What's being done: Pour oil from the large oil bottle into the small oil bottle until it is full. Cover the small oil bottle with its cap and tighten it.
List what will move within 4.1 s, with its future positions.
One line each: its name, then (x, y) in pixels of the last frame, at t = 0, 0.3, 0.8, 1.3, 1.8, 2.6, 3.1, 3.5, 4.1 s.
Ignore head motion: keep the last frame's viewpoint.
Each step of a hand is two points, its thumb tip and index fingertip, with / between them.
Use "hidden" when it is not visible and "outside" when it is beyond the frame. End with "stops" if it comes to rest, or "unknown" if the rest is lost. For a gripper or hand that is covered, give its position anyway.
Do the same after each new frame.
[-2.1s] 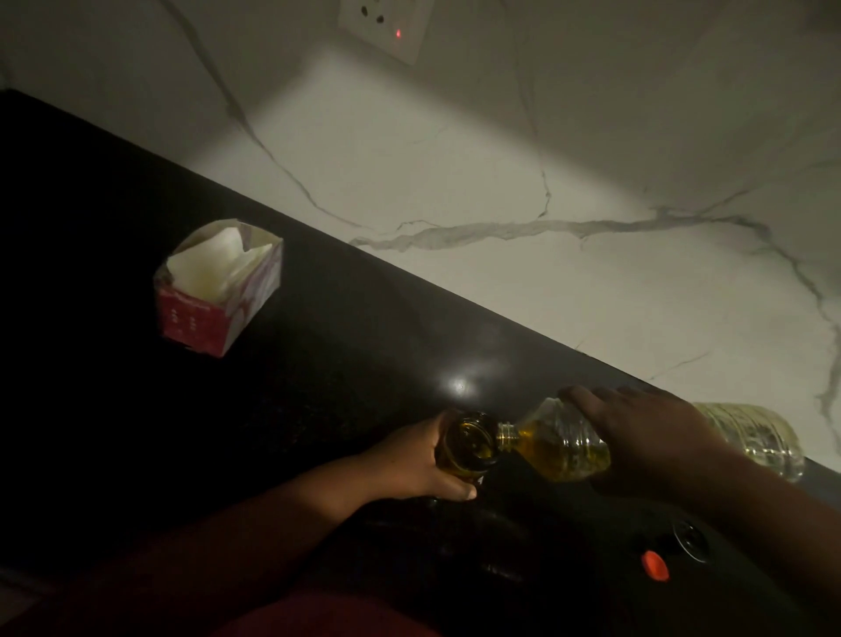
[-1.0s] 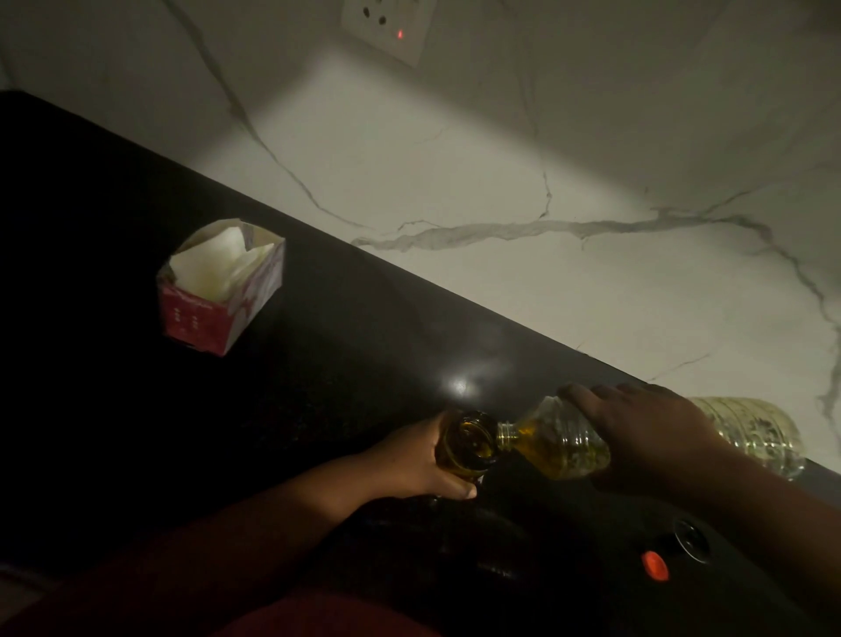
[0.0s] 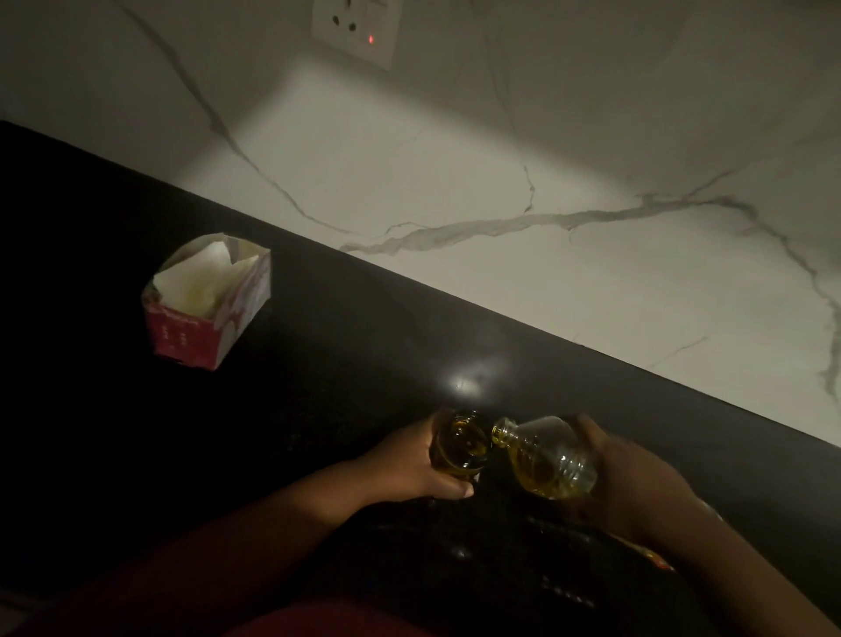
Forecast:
large clear plastic oil bottle: (611, 486) (603, 506) (610, 484) (625, 463) stops
small dark glass oil bottle: (459, 448) (459, 448) (467, 453) (486, 467) (506, 485) (522, 502) (527, 516) (529, 511) (513, 502)
black bottle cap with metal rim: (696, 528) (696, 528) (696, 528) (696, 528) (696, 528) (750, 538) (643, 540) (545, 497) (527, 481)
left hand: (468, 495)/(469, 429) (470, 493)/(471, 425) (479, 503)/(475, 434) (491, 515)/(491, 451) (521, 536)/(493, 475) (532, 546)/(504, 487) (539, 546)/(502, 474) (553, 543)/(523, 463) (534, 534)/(515, 470)
right hand: (550, 507)/(550, 414) (552, 503)/(578, 422) (585, 487)/(645, 428) (593, 493)/(649, 437) (686, 557)/(732, 524) (728, 543)/(766, 528) (631, 563)/(633, 487) (545, 524)/(536, 465) (539, 480)/(532, 441)

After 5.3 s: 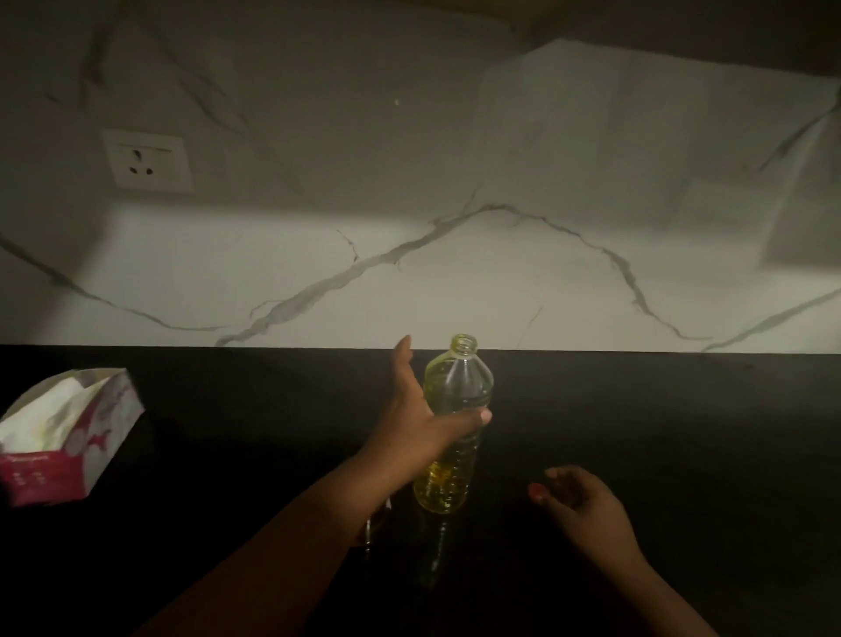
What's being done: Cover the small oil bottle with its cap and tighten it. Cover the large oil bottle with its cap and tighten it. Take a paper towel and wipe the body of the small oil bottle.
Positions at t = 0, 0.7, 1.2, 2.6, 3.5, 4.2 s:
large clear plastic oil bottle: (452, 428) (473, 434) (504, 449) (505, 445) (516, 443) (516, 443)
red plastic bottle cap: (537, 493) (539, 481) (564, 318) (538, 358) hidden hidden
left hand: (489, 416)/(413, 328) (528, 439)/(460, 366) (552, 452)/(505, 376) (554, 453)/(486, 362) (216, 397)/(117, 319) (63, 449)/(15, 391)
right hand: (537, 499)/(543, 480) (540, 488)/(542, 467) (579, 328)/(576, 308) (535, 369)/(571, 332) (201, 391)/(212, 351) (32, 416)/(23, 399)

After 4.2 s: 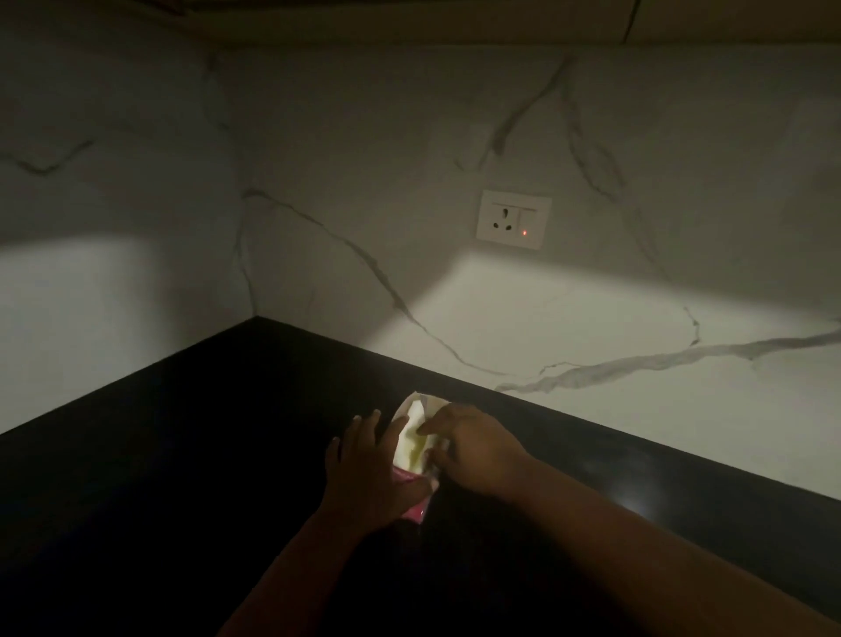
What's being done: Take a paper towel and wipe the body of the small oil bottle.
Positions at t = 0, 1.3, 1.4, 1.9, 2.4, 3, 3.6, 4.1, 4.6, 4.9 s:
white paper towel: (415, 437) (505, 418) (546, 434) outside outside outside outside outside outside outside
left hand: (434, 480)/(401, 410) (502, 393)/(488, 378) (545, 404)/(535, 394) outside outside/(825, 629) outside outside outside outside outside
right hand: (428, 446)/(417, 424) (534, 396)/(540, 360) (577, 409)/(581, 379) outside outside outside outside outside outside outside

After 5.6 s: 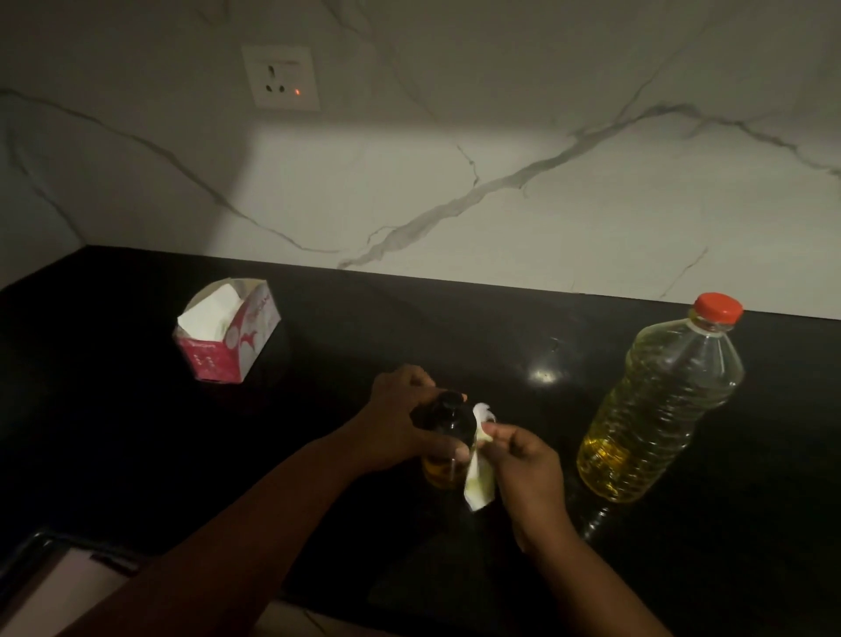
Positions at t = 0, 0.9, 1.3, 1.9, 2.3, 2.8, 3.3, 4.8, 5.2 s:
small dark glass oil bottle: (445, 443) (451, 447) (446, 446) (443, 447) (443, 450) (445, 453) (436, 454) (422, 449) (420, 447)
black bottle cap with metal rim: (448, 410) (452, 415) (446, 414) (447, 413) (445, 417) (447, 419) (439, 420) (421, 416) (419, 412)
white paper towel: (480, 457) (483, 466) (473, 485) (477, 468) (473, 488) (473, 487) (465, 494) (456, 437) (453, 437)
left hand: (469, 458)/(467, 412) (452, 458)/(446, 352) (460, 463)/(453, 357) (456, 458)/(455, 350) (462, 463)/(451, 350) (461, 467)/(437, 346) (453, 462)/(453, 355) (432, 458)/(432, 320) (437, 456)/(441, 342)
right hand: (484, 444)/(481, 428) (484, 454)/(479, 442) (479, 472)/(474, 458) (480, 458)/(479, 445) (476, 476)/(472, 462) (477, 475)/(472, 461) (469, 482)/(465, 465) (456, 421)/(444, 413) (454, 420)/(441, 410)

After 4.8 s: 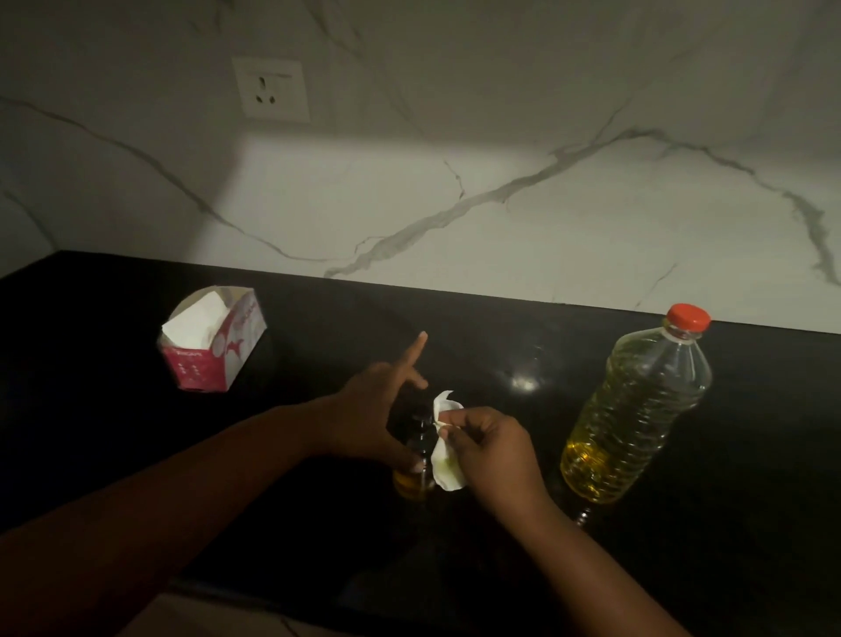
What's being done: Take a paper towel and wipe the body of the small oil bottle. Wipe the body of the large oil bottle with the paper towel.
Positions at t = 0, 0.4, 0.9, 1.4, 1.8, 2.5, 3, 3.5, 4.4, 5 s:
black bottle cap with metal rim: (413, 422) (411, 418) (412, 421) (404, 417) (409, 422) (407, 423) (407, 425) (414, 422) (447, 434) hidden
white paper towel: (447, 443) (443, 442) (444, 443) (442, 440) (441, 431) (439, 437) (435, 437) (443, 437) (772, 420) (713, 350)
left hand: (424, 463)/(423, 329) (428, 461)/(431, 349) (434, 450)/(399, 347) (422, 448)/(411, 335) (417, 460)/(423, 351) (409, 465)/(422, 365) (414, 465)/(411, 363) (403, 462)/(433, 370) (668, 335)/(666, 259) (691, 350)/(732, 299)
right hand: (446, 427)/(435, 419) (444, 426)/(431, 416) (443, 427)/(430, 415) (438, 424)/(425, 414) (437, 417)/(421, 411) (447, 441)/(417, 423) (446, 440)/(420, 429) (451, 438)/(428, 425) (777, 435)/(771, 407) (704, 361)/(688, 346)

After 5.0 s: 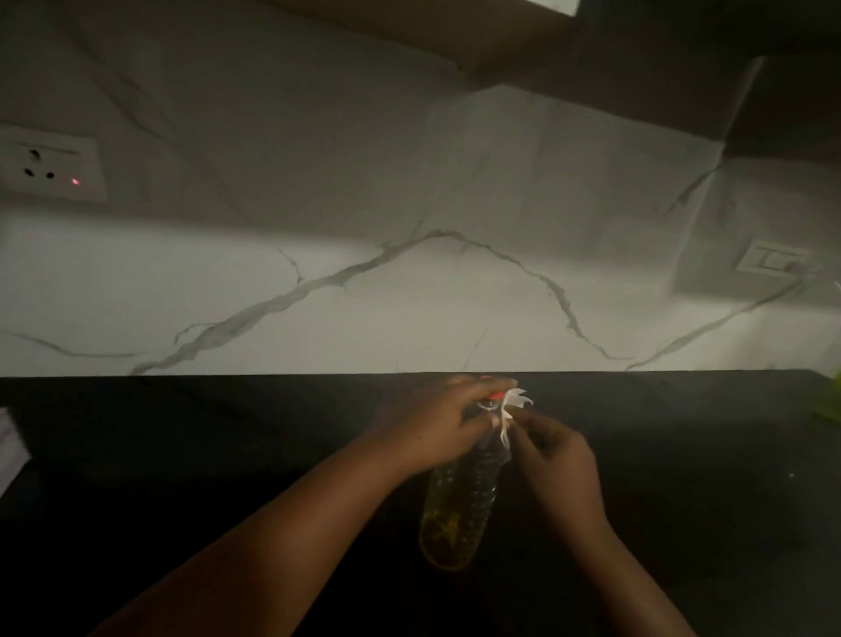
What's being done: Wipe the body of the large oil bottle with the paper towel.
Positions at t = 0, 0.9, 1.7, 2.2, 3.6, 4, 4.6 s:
large clear plastic oil bottle: (467, 482) (457, 473) (448, 475) (447, 476) (438, 491) stops
red plastic bottle cap: (495, 394) (473, 388) (462, 388) (459, 391) (456, 404) stops
white paper towel: (511, 412) (501, 494) (475, 542) (494, 426) (494, 445) (473, 506) (464, 523)
left hand: (498, 414)/(516, 370) (499, 452)/(472, 398) (479, 449)/(473, 401) (511, 444)/(444, 364) (480, 463)/(466, 410) (483, 463)/(469, 412) (481, 469)/(472, 422)
right hand: (507, 422)/(495, 412) (495, 508)/(499, 506) (479, 544)/(460, 537) (495, 435)/(483, 419) (494, 448)/(487, 431) (481, 514)/(460, 491) (464, 530)/(446, 523)

